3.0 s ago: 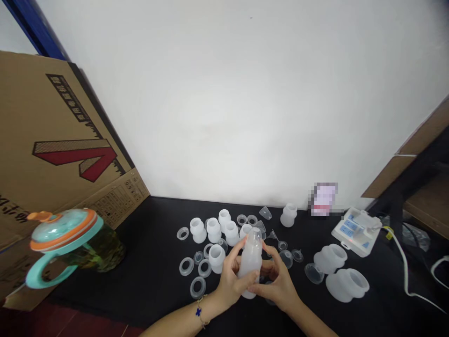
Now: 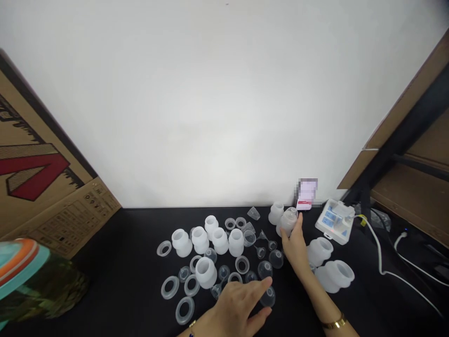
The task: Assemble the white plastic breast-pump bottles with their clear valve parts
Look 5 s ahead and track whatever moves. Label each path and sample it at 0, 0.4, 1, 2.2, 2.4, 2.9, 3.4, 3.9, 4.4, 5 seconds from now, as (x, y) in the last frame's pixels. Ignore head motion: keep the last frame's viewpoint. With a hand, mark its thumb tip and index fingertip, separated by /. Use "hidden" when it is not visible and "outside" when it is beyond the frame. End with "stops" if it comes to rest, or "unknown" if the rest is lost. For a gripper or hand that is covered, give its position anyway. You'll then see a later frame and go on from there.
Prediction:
left hand: (266, 309)/(270, 279) (266, 307)/(271, 280) (265, 307)/(272, 280) (266, 305)/(275, 285) (265, 306)/(274, 284) (266, 308)/(276, 292) (267, 308)/(276, 296) (268, 309)/(276, 297) (268, 309)/(275, 297) (267, 305)/(274, 294)
right hand: (282, 227)/(298, 212) (286, 224)/(303, 213) (276, 230)/(275, 226) (281, 226)/(277, 222) (280, 226)/(278, 221) (280, 226)/(278, 221) (279, 226)/(277, 221) (278, 228)/(275, 222) (269, 233)/(265, 229) (262, 241)/(255, 238)

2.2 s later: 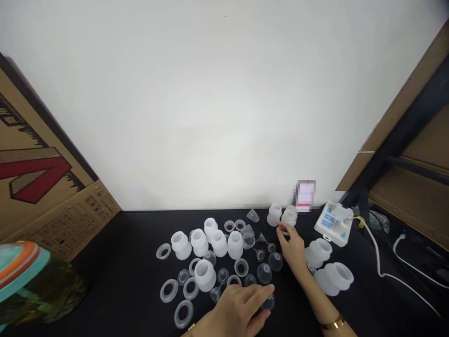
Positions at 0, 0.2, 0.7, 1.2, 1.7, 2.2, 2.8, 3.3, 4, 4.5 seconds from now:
left hand: (265, 308)/(274, 287) (265, 309)/(273, 287) (266, 311)/(275, 295) (266, 312)/(275, 299) (268, 312)/(275, 300) (267, 312)/(275, 300) (266, 308)/(273, 297) (266, 308)/(273, 297) (252, 279)/(257, 268) (248, 277)/(253, 264)
right hand: (280, 229)/(277, 225) (279, 228)/(277, 224) (279, 228)/(277, 224) (279, 229)/(276, 224) (277, 230)/(275, 224) (268, 236)/(264, 232) (262, 243)/(254, 241) (266, 242)/(258, 238) (267, 237)/(261, 233) (272, 235)/(267, 229)

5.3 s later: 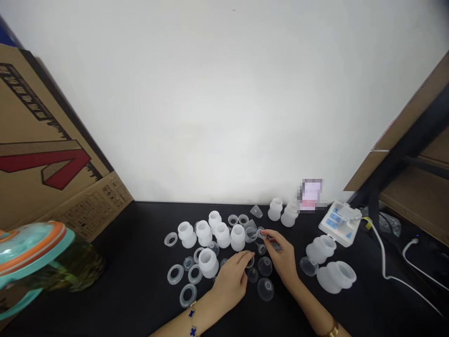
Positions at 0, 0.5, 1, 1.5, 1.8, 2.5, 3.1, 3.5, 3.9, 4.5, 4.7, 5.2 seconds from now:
clear silicone nipple valve: (260, 232) (259, 233) (258, 235) (260, 232) (257, 238) (256, 240) (256, 237) (254, 241) (254, 240) (252, 246) (251, 247) (250, 251)
translucent screw collar ring: (249, 261) (249, 260) (251, 263) (248, 258) (243, 252) (240, 254) (243, 254) (245, 253) (243, 251) (244, 251) stops
left hand: (239, 272)/(256, 254) (239, 266)/(257, 255) (248, 269)/(256, 256) (248, 263)/(252, 252) (248, 260)/(246, 243) (245, 260)/(242, 243) (248, 263)/(244, 245) (248, 262)/(247, 245) (246, 259)/(243, 241) (248, 259)/(245, 241) (248, 259)/(246, 242) (249, 261)/(248, 245)
right hand: (265, 237)/(261, 233) (264, 237)/(260, 234) (263, 237)/(259, 233) (264, 237)/(261, 233) (262, 239)/(259, 236) (260, 242)/(258, 236) (263, 240)/(260, 231) (260, 241)/(259, 235) (259, 242)/(258, 230) (257, 244)/(254, 240) (257, 244)/(255, 241) (256, 244)/(250, 237)

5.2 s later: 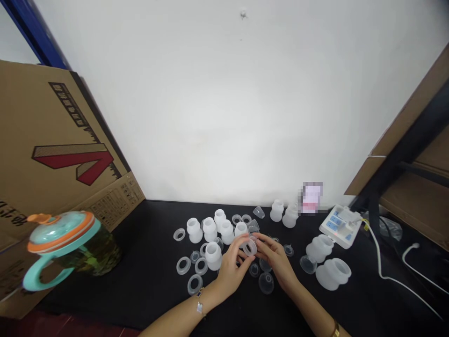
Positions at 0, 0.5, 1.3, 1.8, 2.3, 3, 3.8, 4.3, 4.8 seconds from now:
left hand: (251, 255)/(251, 241) (251, 257)/(252, 243) (251, 256)/(252, 242) (250, 256)/(252, 242) (251, 257)/(253, 243) (251, 254)/(254, 244) (249, 255)/(252, 253) stops
right hand: (258, 240)/(253, 234) (257, 242)/(250, 237) (258, 241)/(248, 239) (255, 243)/(248, 240) (254, 246)/(245, 239) (250, 255)/(245, 246) (254, 250)/(249, 242) (252, 247)/(249, 242) (253, 246)/(249, 240)

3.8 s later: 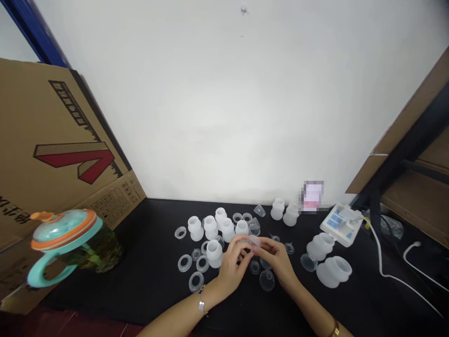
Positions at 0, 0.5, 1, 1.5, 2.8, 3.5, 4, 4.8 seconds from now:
translucent screw collar ring: (254, 242) (254, 242) (254, 243) (255, 243) (255, 245) (254, 248) stops
left hand: (250, 253)/(253, 251) (250, 252)/(254, 253) (248, 250)/(252, 250) (248, 250)/(253, 250) (251, 252)/(254, 250) (247, 250)/(250, 251) (245, 249)/(249, 246) (245, 253)/(238, 231)

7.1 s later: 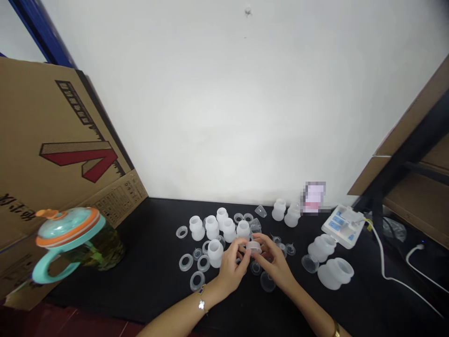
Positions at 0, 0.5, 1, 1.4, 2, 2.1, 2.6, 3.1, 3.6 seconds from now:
left hand: (249, 249)/(249, 245) (254, 256)/(252, 244) (252, 252)/(250, 249) (250, 250)/(248, 246) (251, 251)/(248, 246) (251, 251)/(249, 247) (253, 252)/(253, 254) stops
right hand: (253, 252)/(251, 237) (257, 249)/(254, 238) (254, 250)/(252, 239) (254, 251)/(251, 239) (253, 251)/(249, 247) (254, 251)/(249, 247) (254, 252)/(250, 249) stops

